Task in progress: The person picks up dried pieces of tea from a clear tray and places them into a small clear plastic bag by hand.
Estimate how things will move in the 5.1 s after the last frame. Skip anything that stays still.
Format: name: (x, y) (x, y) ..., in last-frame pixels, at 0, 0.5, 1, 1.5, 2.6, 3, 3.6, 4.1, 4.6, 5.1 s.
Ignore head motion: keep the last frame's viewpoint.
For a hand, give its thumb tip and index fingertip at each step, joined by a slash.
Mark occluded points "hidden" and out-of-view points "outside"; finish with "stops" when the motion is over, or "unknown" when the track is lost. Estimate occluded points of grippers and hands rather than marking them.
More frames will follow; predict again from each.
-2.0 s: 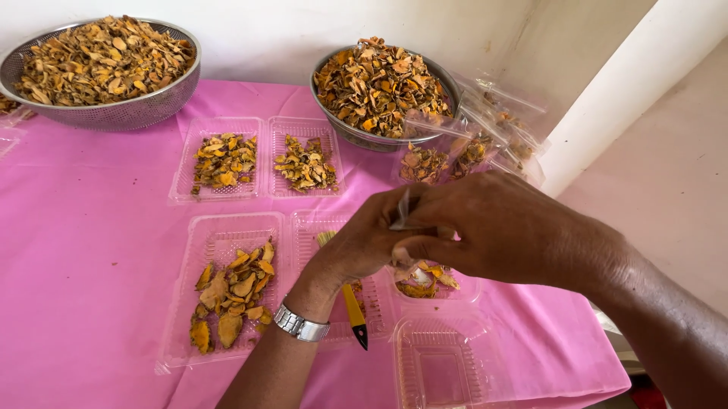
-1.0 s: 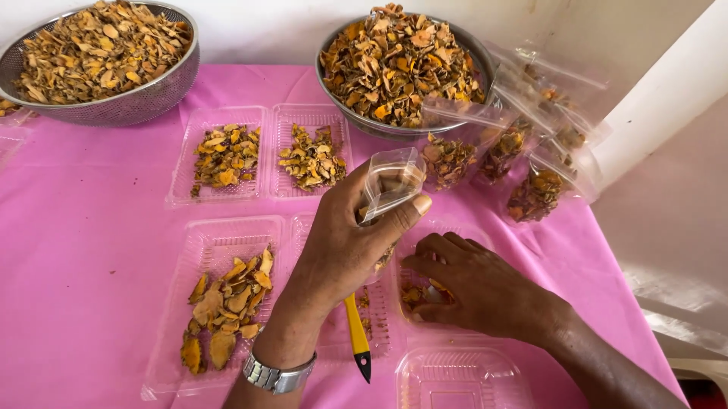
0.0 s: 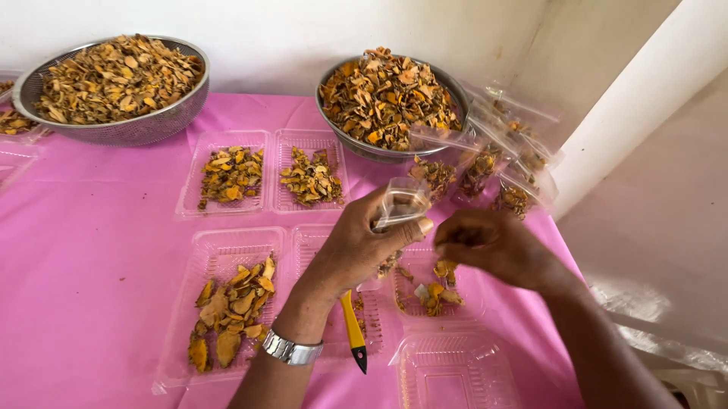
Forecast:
small clear plastic zip bag: (400, 211) (421, 241) (423, 238) (408, 218) (417, 228) (424, 237) (422, 240) (422, 240) (421, 239) (429, 247)
pinch of dried yellow-brown tea pieces: (461, 237) (456, 217) hidden hidden hidden hidden hidden hidden hidden hidden
pinch of dried yellow-brown tea pieces: (439, 294) (439, 294) (439, 294) (439, 294) (474, 214) (449, 224) (430, 240) hidden hidden hidden
left hand: (427, 224)/(427, 198) (453, 267)/(456, 245) (450, 264)/(453, 244) (437, 234)/(437, 205) (442, 252)/(449, 226) (450, 265)/(454, 237) (451, 263)/(444, 251) (454, 264)/(440, 254) (453, 264)/(444, 251) (459, 272)/(448, 258)
right hand: (441, 254)/(436, 246) (433, 231)/(427, 219) (458, 227)/(451, 220) (445, 312)/(435, 271) (482, 228)/(472, 191) (451, 239)/(432, 206) (460, 238)/(435, 213) (455, 254)/(442, 238) (460, 245)/(443, 233) (454, 232)/(445, 219)

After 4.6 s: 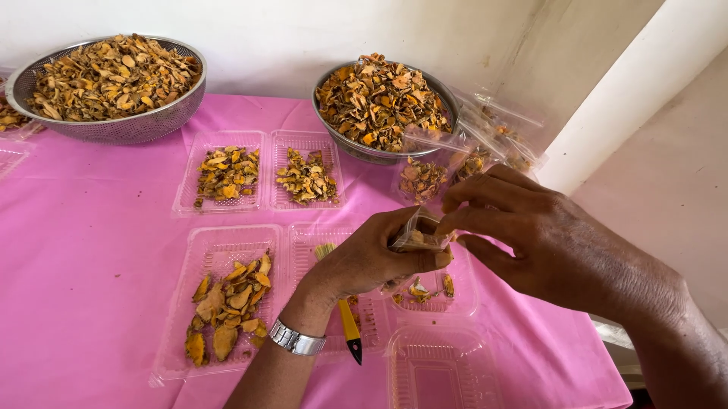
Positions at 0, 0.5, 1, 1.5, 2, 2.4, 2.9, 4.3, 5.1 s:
small clear plastic zip bag: (419, 235) (425, 242) (418, 241) (418, 241) (421, 243) (419, 244) (420, 242) (412, 237) (398, 210)
left hand: (449, 258)/(440, 246) (454, 266)/(443, 253) (452, 265)/(448, 250) (452, 265)/(447, 253) (454, 269)/(441, 258) (451, 278)/(445, 260) (451, 268)/(439, 253) (452, 265)/(440, 250) (425, 223)/(423, 196)
right hand: (456, 239)/(440, 227) (450, 227)/(442, 215) (443, 238)/(429, 235) (445, 246)/(424, 235) (443, 253)/(428, 248) (431, 260)/(439, 268) (441, 238)/(424, 241) (434, 263)/(412, 242) (458, 296)/(456, 271)

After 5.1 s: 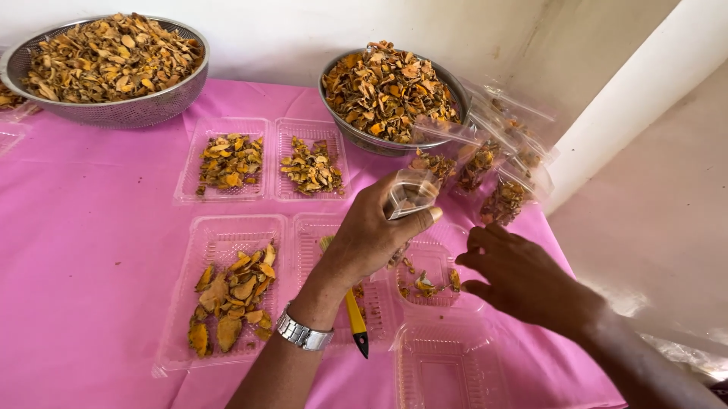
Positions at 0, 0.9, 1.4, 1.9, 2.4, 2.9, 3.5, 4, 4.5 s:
small clear plastic zip bag: (409, 201) (412, 203) (414, 204) (412, 205) (437, 232) (436, 233) (413, 204) (416, 207) (427, 218)
pinch of dried yellow-brown tea pieces: (430, 284) (427, 286) (435, 290) (450, 279) (490, 210) hidden hidden hidden hidden
left hand: (439, 216)/(435, 188) (438, 215)/(437, 190) (440, 217)/(439, 192) (441, 220)/(441, 191) (463, 261)/(462, 238) (461, 261)/(469, 229) (442, 219)/(441, 187) (444, 224)/(445, 195) (456, 243)/(455, 218)
right hand: (465, 290)/(463, 265) (438, 293)/(433, 275) (429, 297)/(423, 291) (438, 291)/(439, 288) (472, 224)/(465, 209) (462, 230)/(442, 203) (428, 267)/(426, 254) (409, 267)/(412, 262) (481, 202)/(482, 193)

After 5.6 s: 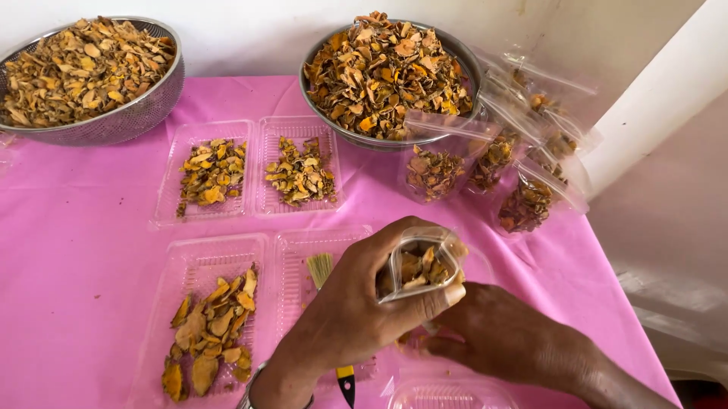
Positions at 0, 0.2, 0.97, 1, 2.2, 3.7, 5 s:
small clear plastic zip bag: (419, 267) (421, 269) (417, 268) (417, 268) (415, 261) (427, 264) (411, 249)
left hand: (461, 293)/(458, 257) (462, 294)/(458, 257) (457, 287)/(454, 252) (457, 287)/(455, 253) (455, 280)/(451, 252) (465, 299)/(466, 263) (445, 279)/(452, 233)
right hand: (423, 350)/(414, 335) (406, 356)/(396, 337) (397, 346)/(390, 316) (397, 345)/(390, 316) (446, 320)/(437, 317) (495, 273)/(488, 259) (460, 334)/(461, 325)

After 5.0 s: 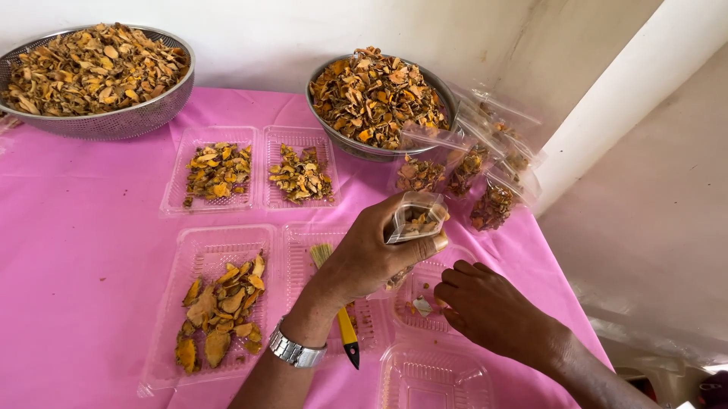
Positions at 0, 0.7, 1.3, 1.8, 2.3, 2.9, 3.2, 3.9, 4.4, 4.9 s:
small clear plastic zip bag: (414, 225) (424, 237) (414, 253) (401, 242) (406, 245) (409, 228) (416, 230) (414, 239) (418, 240) (408, 239)
left hand: (443, 244)/(445, 214) (456, 258)/(449, 242) (451, 263)/(442, 253) (440, 258)/(437, 235) (437, 248)/(420, 218) (424, 215)/(422, 210) (424, 213)/(432, 210) (419, 207)/(427, 210) (423, 208)/(415, 219) (414, 206)/(403, 224)
right hand: (441, 315)/(442, 308) (448, 222)/(447, 215) (431, 277)/(408, 255) (422, 260)/(413, 244) (444, 233)/(432, 228) (435, 227)/(436, 220) (433, 224)/(439, 217) (416, 248)/(406, 239) (420, 227)/(432, 211) (422, 226)/(419, 220)

